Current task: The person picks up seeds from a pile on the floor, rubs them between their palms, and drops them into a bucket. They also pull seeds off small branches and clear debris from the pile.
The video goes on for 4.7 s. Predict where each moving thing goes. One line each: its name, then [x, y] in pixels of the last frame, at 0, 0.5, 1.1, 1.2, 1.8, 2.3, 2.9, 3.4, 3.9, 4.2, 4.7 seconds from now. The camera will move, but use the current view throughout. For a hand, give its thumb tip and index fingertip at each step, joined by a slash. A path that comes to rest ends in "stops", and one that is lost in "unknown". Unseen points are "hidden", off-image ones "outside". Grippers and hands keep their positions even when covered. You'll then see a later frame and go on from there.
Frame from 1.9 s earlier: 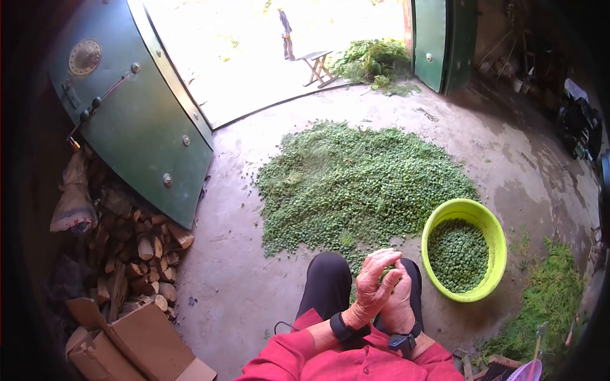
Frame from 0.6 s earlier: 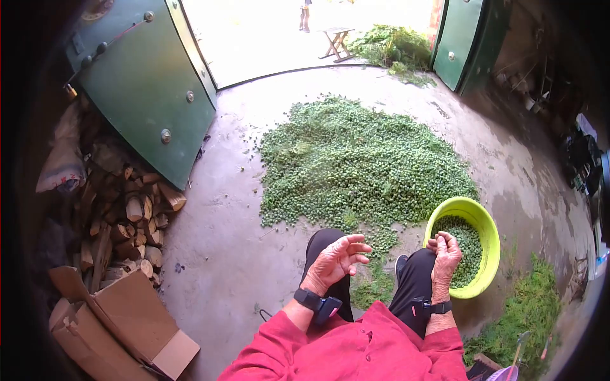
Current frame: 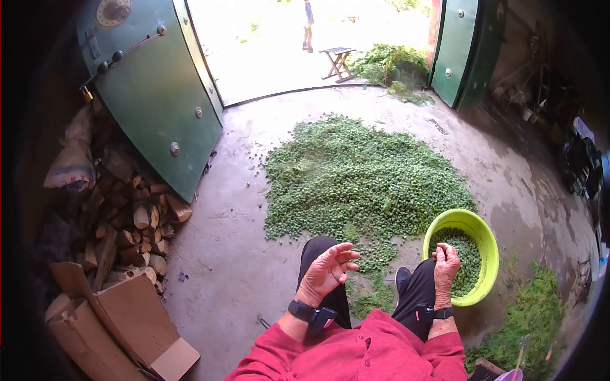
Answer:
left hand: [331, 247]/[350, 245] [330, 250]/[347, 248] [337, 251]/[351, 251] [333, 250]/[344, 250] [348, 254]/[357, 254] [348, 255]/[356, 254] [344, 255]/[353, 254] [352, 257]/[361, 257] [331, 256]/[343, 254] [342, 257]/[354, 256] [343, 250]/[356, 249]
right hand: [440, 248]/[439, 245] [446, 252]/[446, 249] [449, 254]/[449, 251] [451, 254]/[451, 251] [453, 257]/[453, 254] [450, 254]/[449, 251] [452, 253]/[451, 250] [452, 252]/[451, 249] [451, 253]/[450, 249] [452, 254]/[451, 250] [447, 252]/[446, 249]

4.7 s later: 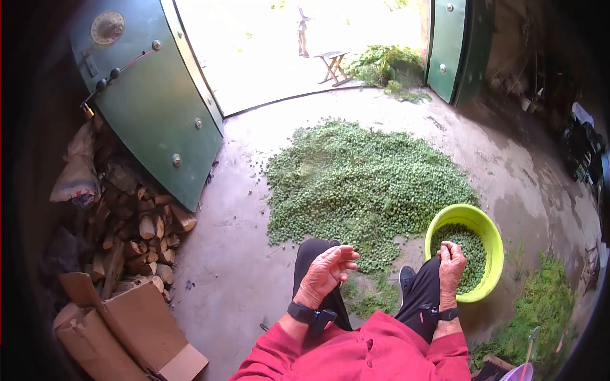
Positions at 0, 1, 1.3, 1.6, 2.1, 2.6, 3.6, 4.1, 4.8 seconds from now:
left hand: [337, 250]/[350, 248] [375, 186]/[381, 189] [367, 189]/[373, 192] [354, 180]/[360, 182] [337, 171]/[344, 172] [329, 174]/[339, 173] [330, 176]/[342, 176] [341, 178]/[351, 179] [347, 173]/[352, 177]
right hand: [445, 247]/[444, 244] [413, 209]/[412, 205] [411, 214]/[409, 211] [404, 211]/[404, 208] [392, 259]/[391, 258] [374, 274]/[374, 276] [359, 243]/[360, 250] [362, 225]/[366, 235] [376, 179]/[377, 178]

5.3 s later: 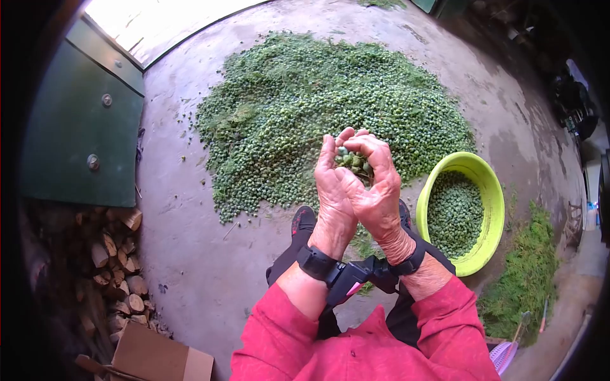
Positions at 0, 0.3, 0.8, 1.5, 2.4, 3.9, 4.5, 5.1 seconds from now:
handful of green seeds: [354, 164] [364, 167] [387, 177] [378, 169] [363, 162] [371, 165] stops
left hand: [323, 136]/[349, 130] [335, 141]/[359, 134] [371, 148]/[392, 147] [358, 145]/[377, 141] [341, 138]/[362, 130] [350, 141]/[371, 138] stops
right hand: [345, 169]/[351, 147] [386, 150]/[379, 139] [426, 138]/[417, 125] [422, 140]/[418, 126] [385, 164]/[379, 148] [398, 142]/[390, 137] [400, 140]/[397, 136] [399, 142]/[392, 138]

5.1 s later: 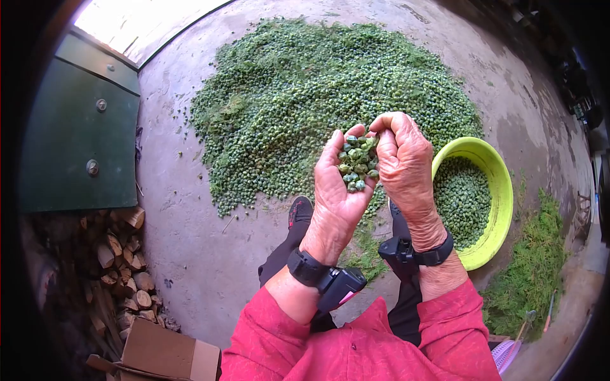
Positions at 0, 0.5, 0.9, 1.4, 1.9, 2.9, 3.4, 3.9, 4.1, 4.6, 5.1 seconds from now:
handful of green seeds: [357, 161] [352, 158] [348, 160] [343, 154] [314, 147] [353, 158] [347, 157] [350, 172] [350, 189] [351, 282] [336, 325]
left hand: [334, 132]/[355, 127] [326, 129]/[349, 122] [328, 130]/[352, 123] [318, 129]/[340, 120] [288, 128]/[304, 116] [322, 129]/[345, 117] [302, 131]/[328, 120] [316, 144]/[341, 134] [319, 162]/[342, 153] [325, 262]/[345, 267] [311, 305]/[333, 310]
right hand: [384, 131]/[375, 127] [377, 136]/[370, 130] [363, 157]/[357, 144] [367, 148]/[365, 142] [348, 279]/[337, 272] [398, 132]/[374, 125] [399, 133]/[377, 127] [387, 151]/[363, 141] [398, 166]/[371, 160] [379, 277]/[360, 258] [514, 259]/[508, 244]

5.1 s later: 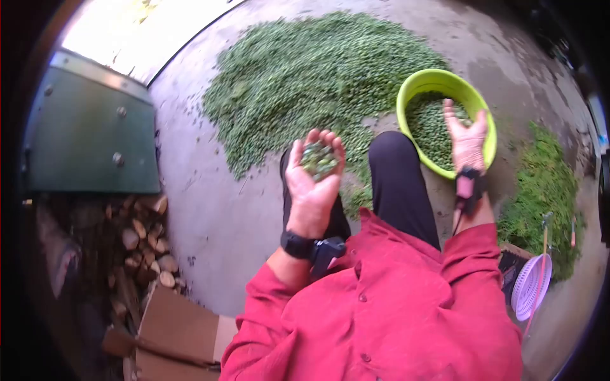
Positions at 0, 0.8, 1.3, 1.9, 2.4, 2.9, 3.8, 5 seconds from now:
handful of green seeds: [318, 160] [340, 171] [333, 174] [338, 177] [328, 171] [341, 163] [346, 172] hidden
left hand: [295, 141]/[309, 134] [320, 153]/[338, 137] [313, 154]/[329, 141] [324, 154]/[343, 146] [306, 152]/[322, 144] [322, 142]/[331, 130] [310, 157]/[321, 129] [298, 150]/[321, 139]
right hand: [468, 105]/[461, 102] [362, 176]/[360, 164] [366, 188]/[362, 176] [348, 174]/[348, 168] [377, 191]/[373, 189] [364, 133]/[345, 128] [355, 148]/[336, 150] [356, 148]/[354, 140]

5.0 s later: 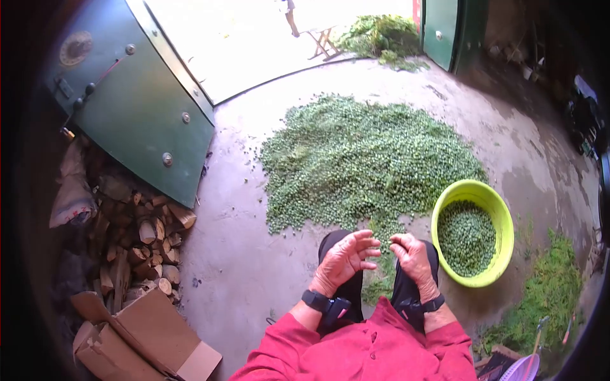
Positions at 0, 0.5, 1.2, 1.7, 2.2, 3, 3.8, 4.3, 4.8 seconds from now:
right hand: [394, 246]/[394, 239] [429, 225]/[430, 217] unknown

